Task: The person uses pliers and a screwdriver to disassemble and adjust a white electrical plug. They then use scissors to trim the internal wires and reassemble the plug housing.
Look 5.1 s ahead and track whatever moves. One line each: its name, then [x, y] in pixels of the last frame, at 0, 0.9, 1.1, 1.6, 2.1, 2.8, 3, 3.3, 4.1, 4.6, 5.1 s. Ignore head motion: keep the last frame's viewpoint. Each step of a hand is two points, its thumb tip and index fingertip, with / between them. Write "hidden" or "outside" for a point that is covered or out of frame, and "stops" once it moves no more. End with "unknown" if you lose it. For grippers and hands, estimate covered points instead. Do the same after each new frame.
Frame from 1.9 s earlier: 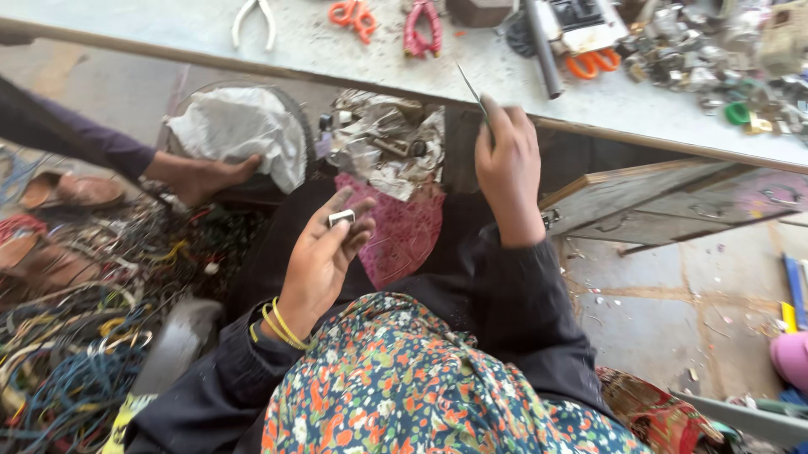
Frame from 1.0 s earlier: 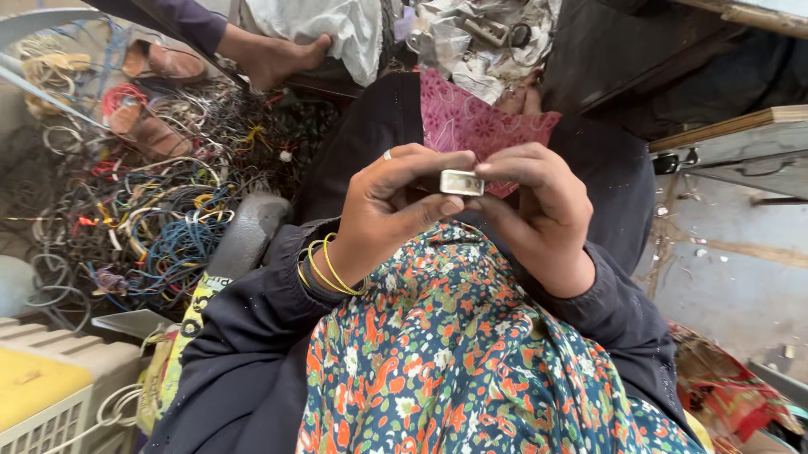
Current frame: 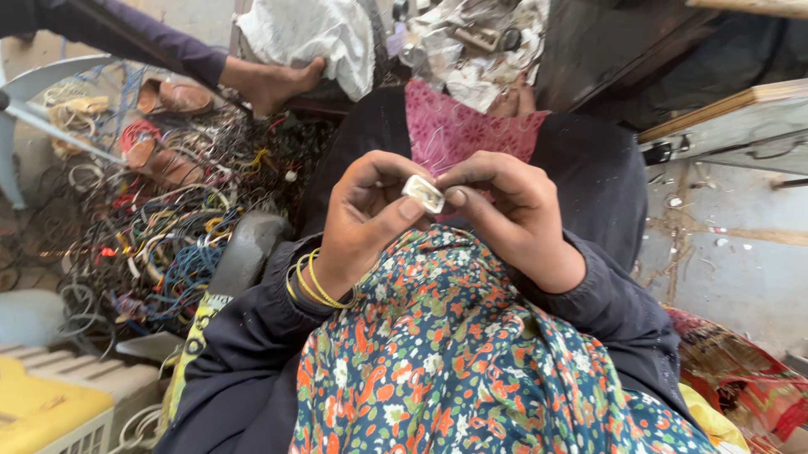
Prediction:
small white plug housing: [423, 194] [388, 128] [384, 113] [349, 122] [382, 155] [399, 152] [410, 156] [413, 156] [431, 154] [441, 145] [429, 144]
small orange-handled scissors: hidden outside outside [413, 8] [382, 189] [439, 200] [431, 204] [441, 197] [442, 207] [438, 205] [441, 194]
left hand: [412, 201]/[417, 177] [377, 138]/[382, 103] [375, 123]/[384, 91] [334, 128]/[342, 101] [364, 162]/[368, 130] [382, 165]/[386, 122] [394, 167]/[398, 128] [403, 169]/[400, 132] [417, 169]/[418, 135] [439, 164]/[441, 125] [423, 158]/[427, 116]
right hand: [455, 192]/[447, 182] outside outside [456, 61]/[442, 21] [407, 207]/[405, 156] [438, 231]/[455, 162] [432, 227]/[449, 151] [449, 212]/[457, 143] [482, 212]/[466, 144] [466, 207]/[471, 139] [470, 200]/[472, 132]

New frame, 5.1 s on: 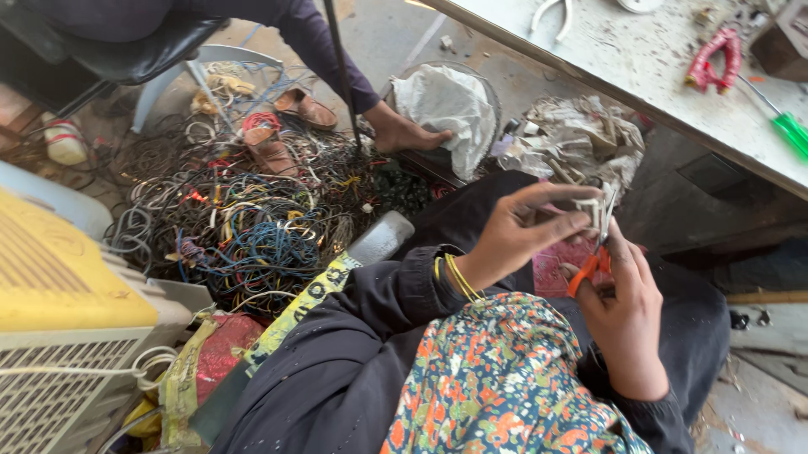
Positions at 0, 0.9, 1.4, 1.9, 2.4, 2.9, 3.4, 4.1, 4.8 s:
small white plug housing: [587, 213] [562, 222] [562, 215] [569, 228] [569, 224] [576, 230] [571, 228] [569, 227] [565, 234]
small orange-handled scissors: [600, 250] [577, 259] [571, 259] [579, 258] [570, 260] [577, 261] [570, 266] [569, 265] [581, 265]
left hand: [578, 221]/[593, 193] [548, 229]/[554, 202] [554, 225]/[561, 197] [563, 243]/[573, 212] [564, 237]/[574, 206] [568, 242]/[578, 214] [565, 242]/[575, 212] [564, 238]/[571, 211] [560, 246]/[565, 222]
right hand: [580, 274]/[612, 221] [546, 290]/[590, 230] [549, 276]/[588, 231] [543, 276]/[600, 234] [549, 270]/[584, 239] [547, 271]/[592, 235] [549, 274]/[581, 243] [553, 271]/[580, 241] [549, 281]/[592, 240]

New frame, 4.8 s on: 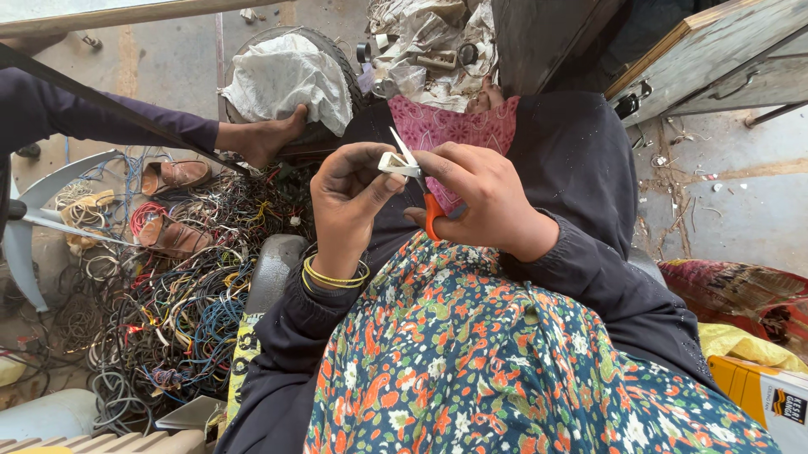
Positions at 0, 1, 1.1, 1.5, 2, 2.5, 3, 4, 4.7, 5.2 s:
small orange-handled scissors: [423, 184] [420, 186] [420, 186] [424, 189] [427, 187] [424, 188] [426, 187] [438, 177] [434, 176] [430, 181]
right hand: [411, 217]/[409, 156] [413, 227]/[409, 156] [413, 229]/[409, 157] [411, 219]/[411, 163] [417, 233]/[418, 164] [411, 225]/[415, 159] [408, 210]/[421, 167] [420, 206]/[432, 151] [413, 211]/[430, 149] [412, 205]/[428, 160]

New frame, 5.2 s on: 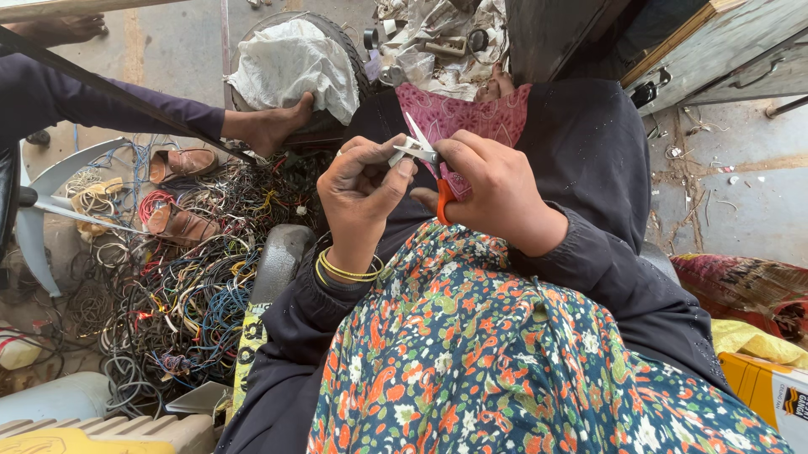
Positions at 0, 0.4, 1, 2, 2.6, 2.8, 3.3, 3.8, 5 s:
small white plug housing: [405, 153] [396, 150] [404, 154] [404, 153] [396, 145] [399, 145] [387, 136] [394, 134] [407, 148]
small orange-handled scissors: [437, 172] [432, 172] [433, 172] [432, 166] [436, 173] [443, 173] [431, 165] [433, 156] [438, 165]
left hand: [405, 165]/[400, 143] [398, 162]/[391, 149] [409, 166]/[397, 157] [411, 165]/[393, 158] [390, 154]/[387, 142] [389, 151]/[390, 138] [382, 143]/[377, 126] [400, 150]/[391, 118] [413, 165]/[399, 138]
right hand: [418, 196]/[435, 150] [419, 191]/[431, 157] [422, 189]/[431, 154] [419, 187]/[434, 143] [432, 199]/[436, 168] [440, 200]/[444, 174] [420, 214]/[426, 153] [413, 207]/[423, 139] [412, 213]/[430, 137]

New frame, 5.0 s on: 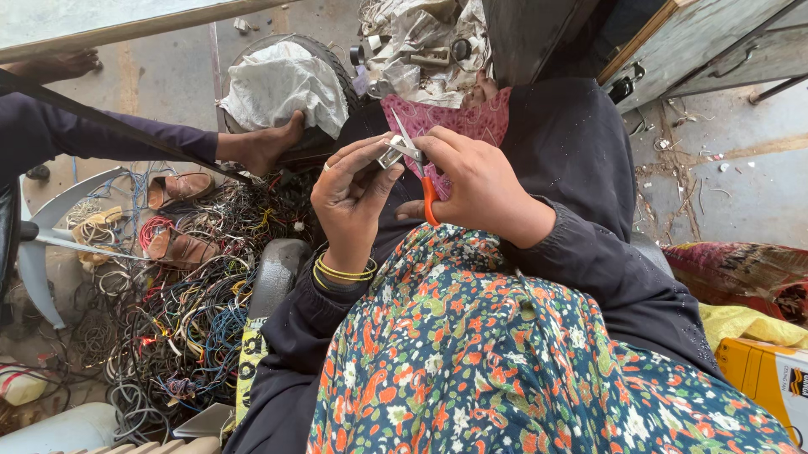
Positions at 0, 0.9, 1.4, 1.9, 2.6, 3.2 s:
small orange-handled scissors: [423, 169] [422, 177] [422, 183] [422, 183] [426, 185] [433, 187]
left hand: [398, 170]/[383, 145] [395, 172]/[376, 150] [407, 177]/[391, 154] [403, 176]/[387, 152] [395, 172]/[381, 147] [379, 167]/[376, 148]
right hand: [401, 217]/[414, 142] [414, 196]/[425, 176] [401, 214]/[428, 179] [399, 206]/[417, 179] [412, 213]/[420, 199] [426, 231]/[423, 216]

